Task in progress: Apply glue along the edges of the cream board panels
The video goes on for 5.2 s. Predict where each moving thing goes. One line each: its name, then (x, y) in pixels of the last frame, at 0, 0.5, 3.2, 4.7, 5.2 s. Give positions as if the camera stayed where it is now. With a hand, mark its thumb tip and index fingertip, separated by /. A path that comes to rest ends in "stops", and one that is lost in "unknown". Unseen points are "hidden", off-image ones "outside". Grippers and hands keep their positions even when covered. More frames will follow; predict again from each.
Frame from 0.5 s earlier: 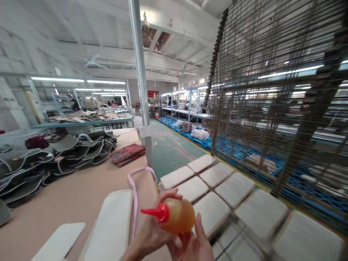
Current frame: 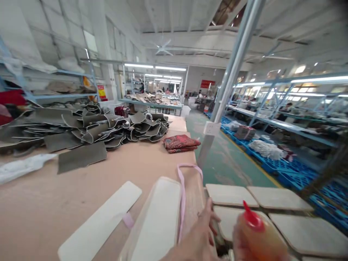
glue squeeze bottle with red nozzle: (263, 248) (229, 207) (227, 178) (224, 174) (312, 239)
cream board panel: (159, 221) (159, 221) (163, 214) (177, 199) (169, 234)
left hand: outside/(210, 203) (184, 196)/(186, 182) (163, 189)/(163, 177) (170, 172)/(175, 175) (201, 234)/(213, 242)

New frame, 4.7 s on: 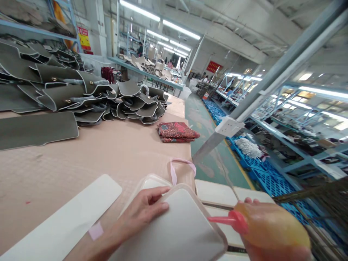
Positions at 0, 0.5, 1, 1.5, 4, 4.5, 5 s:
cream board panel: (171, 233) hidden hidden hidden outside outside outside

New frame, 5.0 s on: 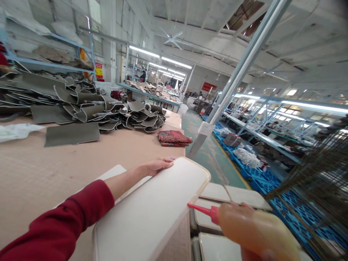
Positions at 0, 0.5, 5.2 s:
glue squeeze bottle with red nozzle: (254, 232) (248, 230) (271, 227)
cream board panel: (150, 214) (155, 209) (153, 193)
left hand: (176, 166)/(178, 165) (176, 162)/(177, 161) (171, 177)/(167, 176)
right hand: (271, 241)/(253, 215) (264, 253)/(245, 215) (301, 240)/(279, 212)

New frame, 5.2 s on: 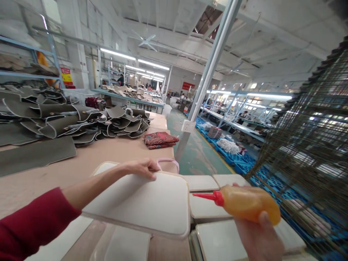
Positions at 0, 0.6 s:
glue squeeze bottle with red nozzle: (246, 204) (247, 213)
cream board panel: (141, 201) (135, 212)
left hand: (158, 181)/(154, 181) (152, 186)/(152, 187)
right hand: (266, 208)/(251, 189) (260, 218)/(243, 194)

